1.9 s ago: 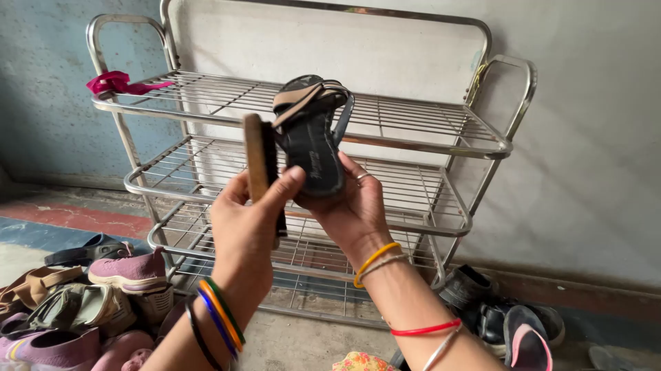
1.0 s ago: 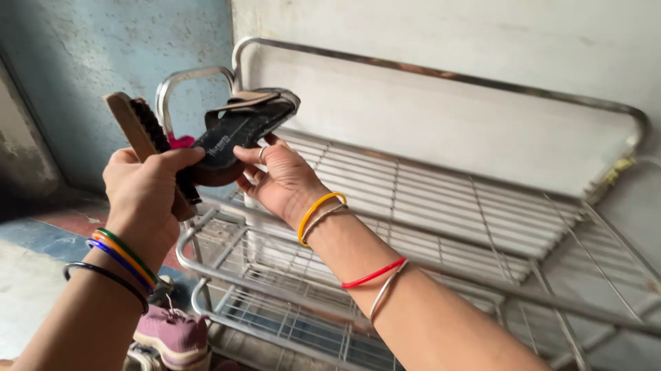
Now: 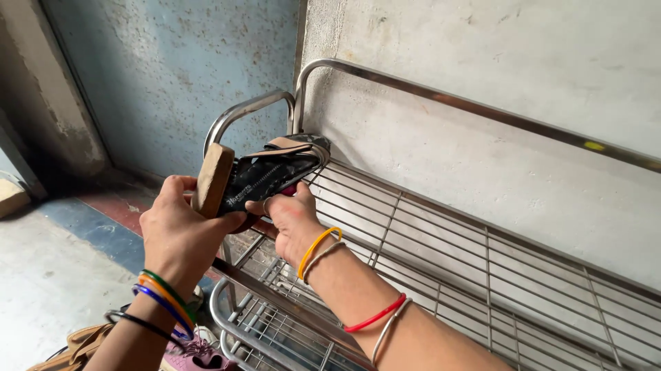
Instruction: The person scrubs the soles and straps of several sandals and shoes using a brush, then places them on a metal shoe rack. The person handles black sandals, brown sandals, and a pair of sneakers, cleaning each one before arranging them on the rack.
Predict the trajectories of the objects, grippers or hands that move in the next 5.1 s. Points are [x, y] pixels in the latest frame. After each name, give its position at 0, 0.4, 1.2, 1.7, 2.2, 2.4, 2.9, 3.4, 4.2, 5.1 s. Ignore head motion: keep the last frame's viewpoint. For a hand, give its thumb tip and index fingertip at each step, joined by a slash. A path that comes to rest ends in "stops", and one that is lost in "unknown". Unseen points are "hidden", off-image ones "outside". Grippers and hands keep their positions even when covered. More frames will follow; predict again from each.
wooden shoe brush: [213, 181] [223, 193] [289, 247] outside outside outside outside outside outside outside
black sandal with beige straps: [274, 173] [280, 177] [281, 149] stops
left hand: [241, 216]/[199, 188] [249, 224]/[202, 194] [302, 275]/[264, 244] outside outside outside outside outside outside outside
right hand: [251, 205]/[266, 179] [258, 206]/[266, 181] [303, 229]/[308, 184] outside outside outside outside outside outside outside

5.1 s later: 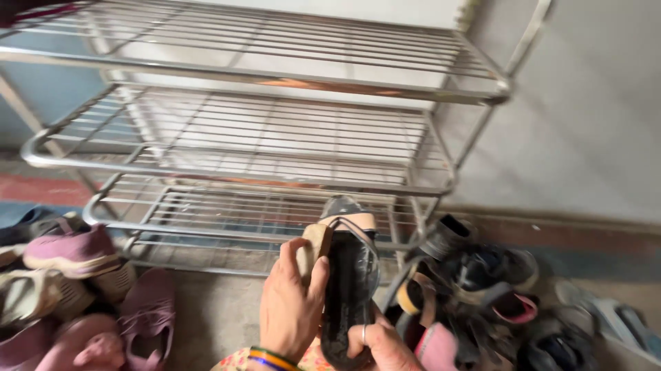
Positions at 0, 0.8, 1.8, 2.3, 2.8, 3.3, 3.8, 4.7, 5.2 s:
wooden shoe brush: [313, 255] outside [89, 19] [46, 51] outside outside outside outside outside
black sandal with beige straps: [348, 280] outside outside outside outside outside outside outside outside
left hand: [322, 260]/[305, 243] [14, 116]/outside [106, 47]/[68, 3] [77, 96]/[30, 32] outside outside outside outside outside
right hand: [354, 342]/[330, 299] [99, 32]/[46, 65] [162, 16]/[103, 23] [72, 5]/outside outside outside outside outside outside

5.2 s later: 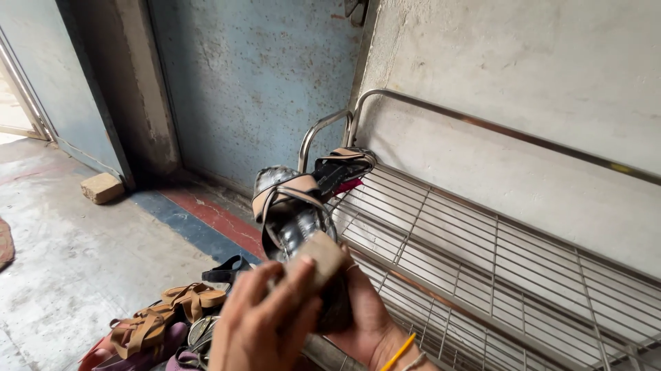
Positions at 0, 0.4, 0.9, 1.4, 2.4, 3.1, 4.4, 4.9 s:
wooden shoe brush: [310, 268] [286, 239] [261, 232] [269, 260] [224, 192] [271, 242] [317, 254] [338, 275]
black sandal with beige straps: [297, 232] [302, 247] [294, 251] [333, 240] [290, 263] [313, 242] [281, 231] [308, 231]
left hand: [317, 303]/[307, 257] [296, 260]/[279, 228] [282, 233]/[258, 207] [281, 281]/[268, 252] [244, 203]/[233, 179] [280, 254]/[261, 227] [315, 279]/[307, 241] [337, 311]/[327, 269]
right hand: [349, 249]/[306, 254] [342, 244]/[292, 256] [327, 259]/[282, 261] [370, 240]/[319, 251] [310, 307]/[285, 296] [323, 268]/[299, 259] [313, 288]/[310, 262] [375, 237]/[319, 250]

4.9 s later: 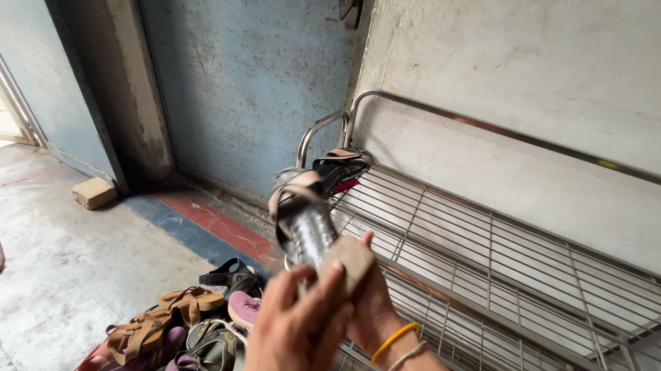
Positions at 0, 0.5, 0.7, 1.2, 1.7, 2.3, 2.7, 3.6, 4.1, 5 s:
wooden shoe brush: [339, 271] [338, 253] [303, 258] [336, 258] [325, 251] [219, 188] [202, 188] [269, 243] [270, 256] [204, 302]
black sandal with beige straps: [308, 229] [325, 215] [332, 223] [323, 212] [312, 208] [302, 251] [289, 265] [303, 261] [319, 278] [273, 284]
left hand: [339, 307]/[329, 265] [335, 290]/[327, 251] [319, 284]/[303, 249] [339, 289]/[336, 242] [334, 289]/[324, 245] [223, 182]/[208, 175] [234, 202]/[213, 182] [286, 271]/[268, 237] [283, 285]/[279, 243] [227, 314]/[223, 306]
right hand: [374, 233]/[319, 247] [377, 223]/[326, 233] [357, 230]/[327, 234] [358, 262]/[337, 255] [348, 262]/[328, 255] [342, 277]/[296, 279] [318, 281]/[306, 284] [301, 263]/[301, 254] [305, 267]/[305, 263] [323, 264]/[337, 269]

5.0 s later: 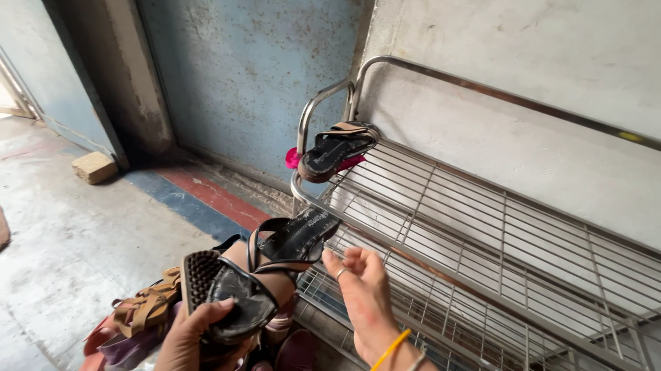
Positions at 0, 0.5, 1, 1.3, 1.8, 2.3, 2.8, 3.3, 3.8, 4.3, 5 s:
wooden shoe brush: [201, 289] [209, 305] [242, 324] [249, 325] [214, 327] [235, 315] [247, 330] [260, 337] [264, 335] [259, 279] [258, 219]
black sandal with beige straps: [274, 270] [286, 266] [281, 269] [278, 266] [268, 273] [267, 265] [269, 271] [261, 270] [288, 250] [315, 240] [314, 249]
left hand: [225, 302]/[222, 292] [190, 307]/[195, 286] [247, 346]/[245, 314] [255, 352]/[246, 322] [235, 352]/[215, 326] [242, 350]/[228, 316] [249, 358]/[245, 325] [262, 369]/[266, 328] [257, 370]/[266, 330] [276, 313]/[260, 266] [258, 228]/[247, 207]
right hand: [327, 252]/[342, 256] [295, 262]/[280, 258] [321, 246]/[250, 272] [328, 251]/[254, 275] [299, 248]/[240, 264] [302, 247]/[246, 258] [295, 257]/[243, 274] [290, 256]/[235, 281] [320, 237]/[272, 245] [346, 236]/[286, 228] [348, 238]/[276, 249]

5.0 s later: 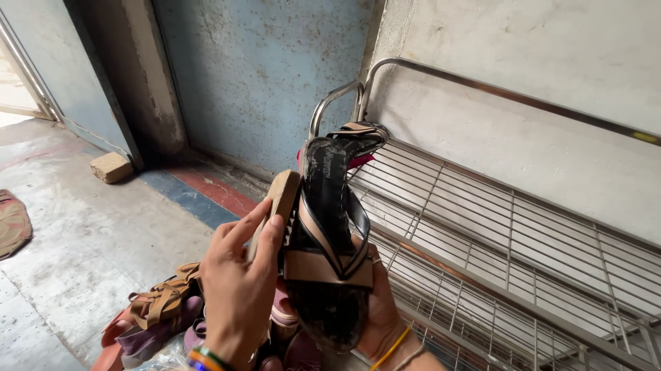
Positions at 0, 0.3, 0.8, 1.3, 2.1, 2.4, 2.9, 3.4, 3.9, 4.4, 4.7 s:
wooden shoe brush: [275, 214] [311, 261] [333, 235] [307, 224] [240, 268] [255, 283] [293, 268] [297, 190] [324, 174] [337, 153] [338, 151]
black sandal with beige straps: [328, 242] [348, 245] [357, 252] [351, 276] [345, 315] [354, 309] [352, 210] [380, 184] [376, 162] stops
left hand: [275, 222]/[265, 203] [317, 282]/[301, 246] [338, 274]/[332, 236] [319, 248]/[299, 215] [255, 228]/[268, 257] [288, 280]/[280, 297] [305, 221]/[313, 248] [355, 202]/[324, 197] [351, 210]/[346, 174] [346, 183]/[352, 178] [349, 182]/[354, 178]
right hand: [361, 233]/[292, 242] [367, 246]/[348, 254] [370, 252]/[348, 268] [361, 269]/[340, 287] [359, 299]/[346, 301] [375, 285]/[351, 278] [378, 256]/[427, 213] [394, 181]/[390, 191] [386, 163]/[383, 172] [389, 165]/[388, 169] [390, 164]/[390, 167]

